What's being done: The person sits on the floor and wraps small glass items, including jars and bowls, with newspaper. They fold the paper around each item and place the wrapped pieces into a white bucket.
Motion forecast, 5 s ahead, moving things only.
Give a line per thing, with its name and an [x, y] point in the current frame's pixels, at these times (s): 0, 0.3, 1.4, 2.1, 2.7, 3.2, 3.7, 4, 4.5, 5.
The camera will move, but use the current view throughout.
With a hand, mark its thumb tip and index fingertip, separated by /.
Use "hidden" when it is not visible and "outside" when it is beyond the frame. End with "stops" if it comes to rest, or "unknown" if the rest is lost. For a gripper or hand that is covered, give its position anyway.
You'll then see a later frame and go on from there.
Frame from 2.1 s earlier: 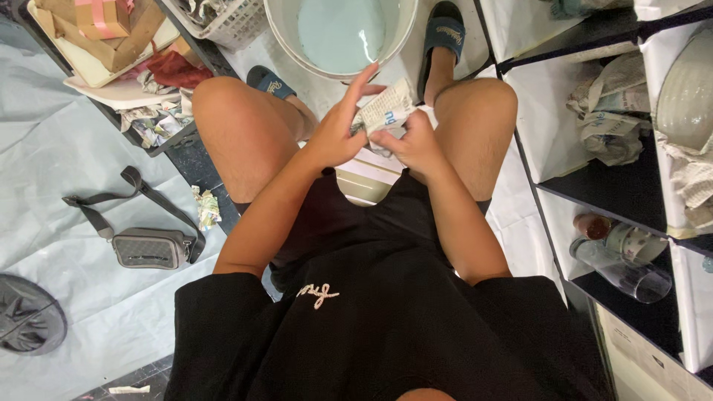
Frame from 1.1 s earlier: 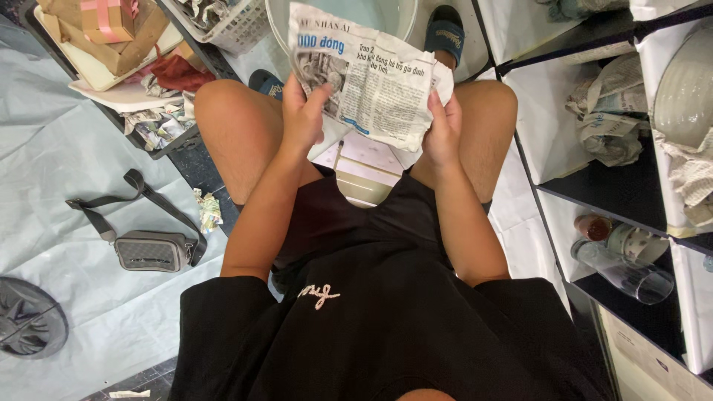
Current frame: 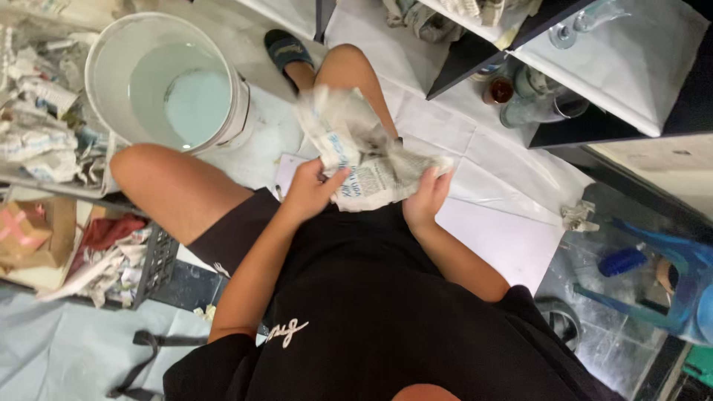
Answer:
newspaper sheet with blue headlines: [365, 156] [360, 140] [360, 134] [354, 126] [304, 110] [308, 135] [311, 150] [313, 107] [344, 123] [323, 116]
small white bowl with blue rim: [487, 70] [487, 70] hidden [512, 81] [323, 108] [315, 110] [314, 109] [313, 112] stops
left hand: [345, 177]/[339, 176] [313, 178]/[310, 170] [383, 182]/[404, 156] [378, 171]/[388, 157] [321, 150]/[314, 135] [271, 123]/[268, 116] [282, 137]/[280, 127] [320, 149]/[316, 127] [329, 149]/[320, 141] [332, 149]/[319, 137]
right hand: [430, 166]/[431, 152] [436, 171]/[433, 165] [471, 83]/[478, 78] [494, 113]/[496, 112] [339, 145]/[336, 132] [332, 145]/[328, 133] [330, 145]/[326, 134] [334, 147]/[329, 137] [349, 62]/[345, 63] [341, 127]/[335, 121]

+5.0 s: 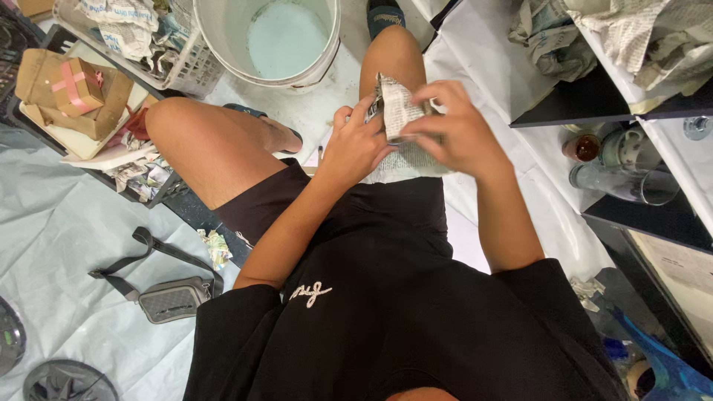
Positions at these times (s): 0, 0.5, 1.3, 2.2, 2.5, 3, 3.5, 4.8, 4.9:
newspaper sheet with blue headlines: [403, 117] [382, 156] [386, 157] [389, 155] [396, 140] [398, 133] [401, 124] outside outside
small white bowl with blue rim: [397, 116] [403, 127] [402, 129] [390, 142] [395, 137] [398, 133] [401, 127] outside outside
left hand: [396, 151]/[389, 135] [396, 115]/[411, 89] [398, 108]/[411, 100] [364, 166]/[383, 162] [382, 169]/[379, 163] [389, 138]/[373, 134] [392, 126]/[373, 123] [488, 144]/[503, 111] [482, 169]/[495, 138]
right hand: [417, 137]/[415, 130] [406, 155]/[400, 137] [416, 155]/[414, 137] [418, 167]/[402, 143] [418, 156]/[407, 141] [407, 157]/[411, 139] [397, 167]/[400, 143] [663, 67]/[701, 49] outside

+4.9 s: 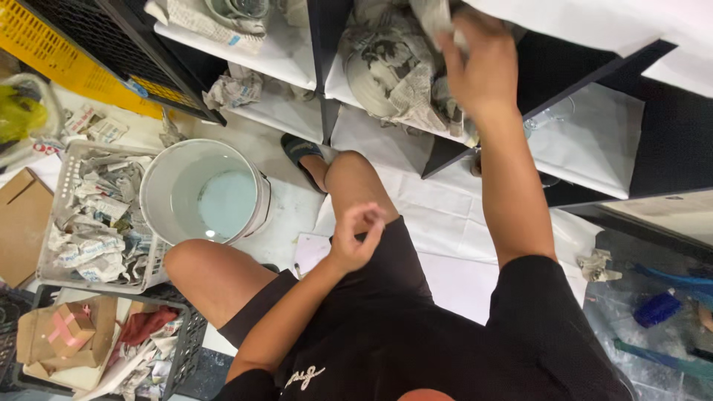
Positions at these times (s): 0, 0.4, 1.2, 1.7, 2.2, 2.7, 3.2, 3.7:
left hand: [379, 225]/[371, 200] [365, 228]/[355, 199] [103, 277]/[100, 270] [155, 254]/[156, 240] [142, 255]/[135, 254] [170, 242]/[165, 251] [143, 240]/[137, 244] [176, 260]/[162, 242]
right hand: [439, 45]/[449, 33] [443, 21]/[449, 1] [168, 280]/[139, 282] [160, 286]/[127, 279] [172, 281]/[149, 271] [175, 283]/[153, 273] [177, 278]/[158, 269] [176, 279]/[157, 269]

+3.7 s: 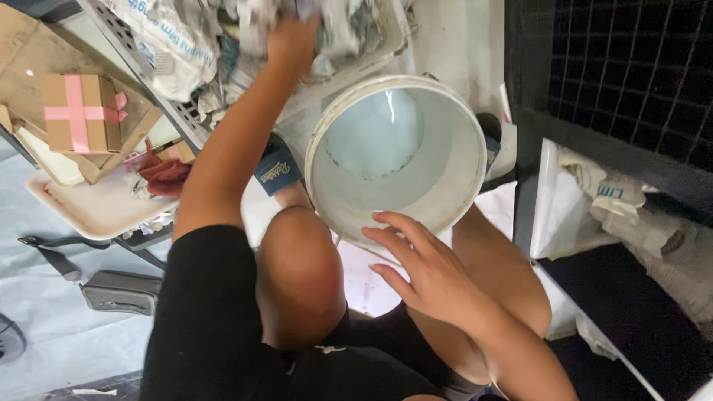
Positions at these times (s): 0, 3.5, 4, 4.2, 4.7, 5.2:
narrow newspaper piece with black print: hidden hidden [434, 249] [447, 302] [453, 270] [499, 334]
right hand: [374, 268]/[368, 229] [396, 249]/[390, 211] [440, 337]/[423, 230] [422, 371]/[432, 282] [446, 314]/[439, 302] [462, 365]/[457, 353]

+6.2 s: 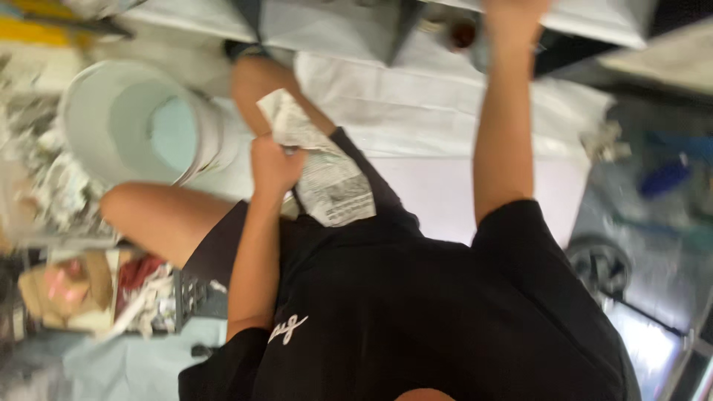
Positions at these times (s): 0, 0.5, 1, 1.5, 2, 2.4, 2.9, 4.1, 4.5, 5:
narrow newspaper piece with black print: [321, 167] [252, 171] [218, 275] [231, 290] [220, 282] [213, 283] [215, 278] [203, 293] [202, 291] [209, 291]
small clear stemmed glass: hidden [467, 12] [183, 274] [184, 251] [171, 261] [154, 278] [176, 263] [164, 274] [165, 273] [175, 267]
left hand: [306, 146]/[302, 138] [226, 173]/[226, 170] [191, 278]/[178, 269] [221, 301]/[234, 301] [175, 285]/[190, 280] [182, 279]/[171, 274] [190, 284]/[171, 279] [178, 290]/[151, 290] [171, 290]/[157, 293] [182, 288]/[172, 287]

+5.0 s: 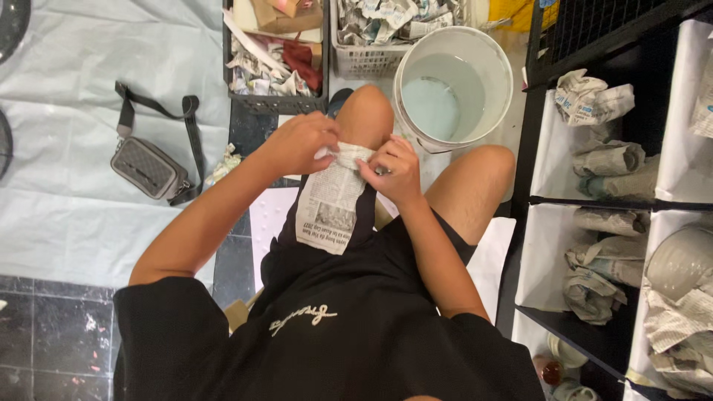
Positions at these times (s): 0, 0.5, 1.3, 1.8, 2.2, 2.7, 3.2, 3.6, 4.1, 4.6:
narrow newspaper piece with black print: [334, 195] [332, 180] [331, 183] [333, 186] [336, 181] [342, 170] [344, 179] [339, 179] [436, 189] [577, 180]
small clear stemmed glass: [356, 158] [354, 150] [344, 156] [348, 164] [347, 162] [346, 163] [344, 179] [339, 179] [436, 189] [577, 180]
left hand: [328, 161]/[330, 152] [323, 149]/[323, 141] [324, 156]/[330, 146] [328, 168]/[338, 156] [324, 171]/[337, 152] [324, 176]/[335, 155] [316, 193]/[324, 187] [317, 189]/[331, 167] [418, 204]/[432, 179] [556, 163]/[584, 158]
right hand: [359, 161]/[374, 169] [361, 162]/[362, 141] [355, 172]/[355, 158] [358, 176]/[357, 154] [358, 175]/[353, 155] [360, 181]/[352, 160] [364, 204]/[353, 198] [361, 201]/[351, 196] [461, 201]/[460, 203] [564, 194]/[603, 206]

